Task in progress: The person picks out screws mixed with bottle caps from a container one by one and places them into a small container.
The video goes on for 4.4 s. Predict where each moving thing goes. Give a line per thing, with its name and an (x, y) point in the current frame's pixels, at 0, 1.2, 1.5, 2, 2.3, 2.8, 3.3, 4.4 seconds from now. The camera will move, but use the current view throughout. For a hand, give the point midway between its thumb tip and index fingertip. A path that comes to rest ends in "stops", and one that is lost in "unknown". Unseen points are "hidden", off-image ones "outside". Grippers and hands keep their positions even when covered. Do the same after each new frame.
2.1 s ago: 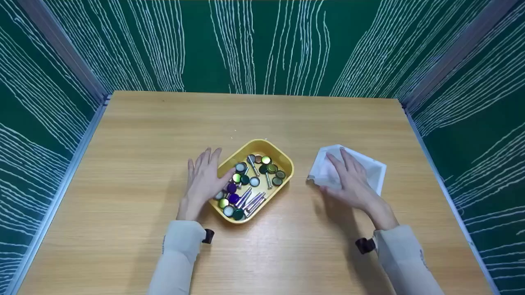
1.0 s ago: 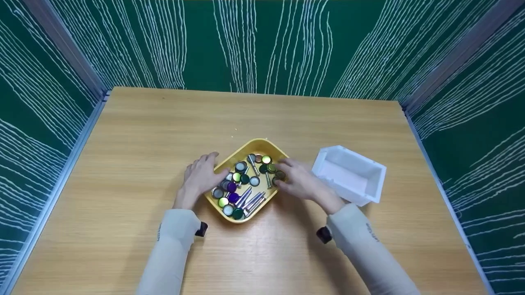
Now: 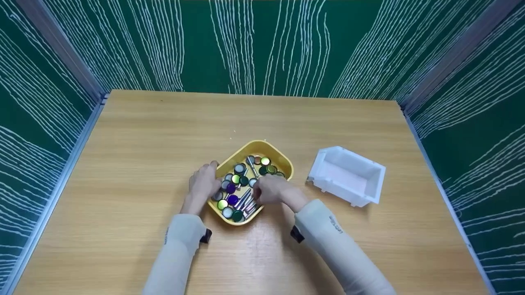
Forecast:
silver screw: hidden hidden hidden (248, 180) (258, 170) (286, 150) (318, 142) (324, 170)
right hand: (267, 200) (267, 203) (269, 200) (269, 181) (275, 175) (300, 157) (329, 150) (344, 175)

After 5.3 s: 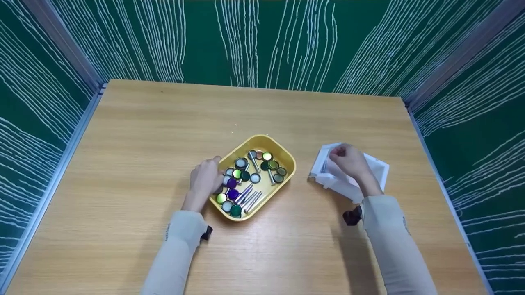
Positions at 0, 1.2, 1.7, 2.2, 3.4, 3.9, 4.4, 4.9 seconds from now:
silver screw: hidden hidden hidden hidden (246, 173) (276, 151) (317, 140) (336, 145)
right hand: (341, 154) (269, 174) (259, 188) (260, 191) (263, 176) (288, 158) (324, 147) (344, 152)

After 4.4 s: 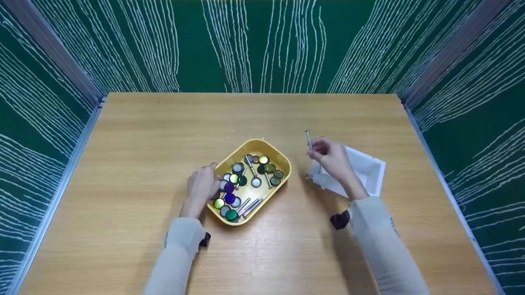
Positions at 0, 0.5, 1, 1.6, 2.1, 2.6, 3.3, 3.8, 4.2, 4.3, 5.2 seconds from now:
silver screw: (309, 140) (329, 145) (335, 158) (332, 167) (328, 169) stops
right hand: (319, 147) (339, 152) (345, 165) (345, 174) (344, 165) (324, 152) (281, 168) (261, 192) (255, 200) (254, 201) (260, 207)

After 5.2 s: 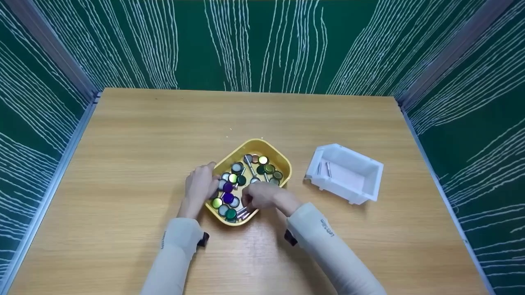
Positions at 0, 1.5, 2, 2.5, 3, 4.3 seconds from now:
silver screw: hidden (246, 170) (272, 150) (314, 138) (333, 144) hidden
right hand: (258, 207) (261, 177) (283, 161) (322, 145) (342, 150) (339, 171)

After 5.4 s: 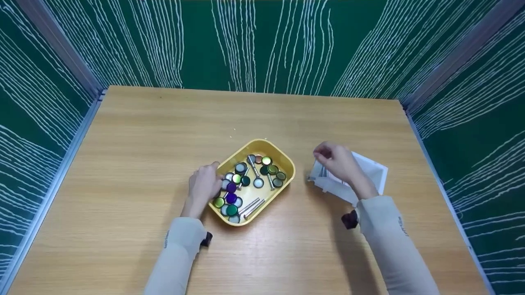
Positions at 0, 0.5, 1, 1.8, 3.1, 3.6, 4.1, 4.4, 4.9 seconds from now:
long silver screw: (249, 206) (249, 206) (249, 206) (247, 208) (244, 199) (243, 181) (263, 154) (295, 140) (329, 139)
right hand: (325, 153) (293, 163) (269, 180) (263, 203) (261, 197) (260, 186) (277, 160) (305, 148) (337, 142)

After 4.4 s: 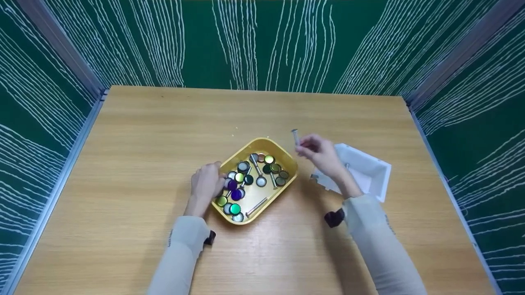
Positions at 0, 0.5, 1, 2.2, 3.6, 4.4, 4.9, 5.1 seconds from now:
long silver screw: (297, 138) (331, 137) (344, 150) (339, 166) hidden (337, 169) stops
right hand: (307, 146) (339, 140) (353, 153) (351, 170) (314, 149) (272, 184) (264, 199) (267, 202)

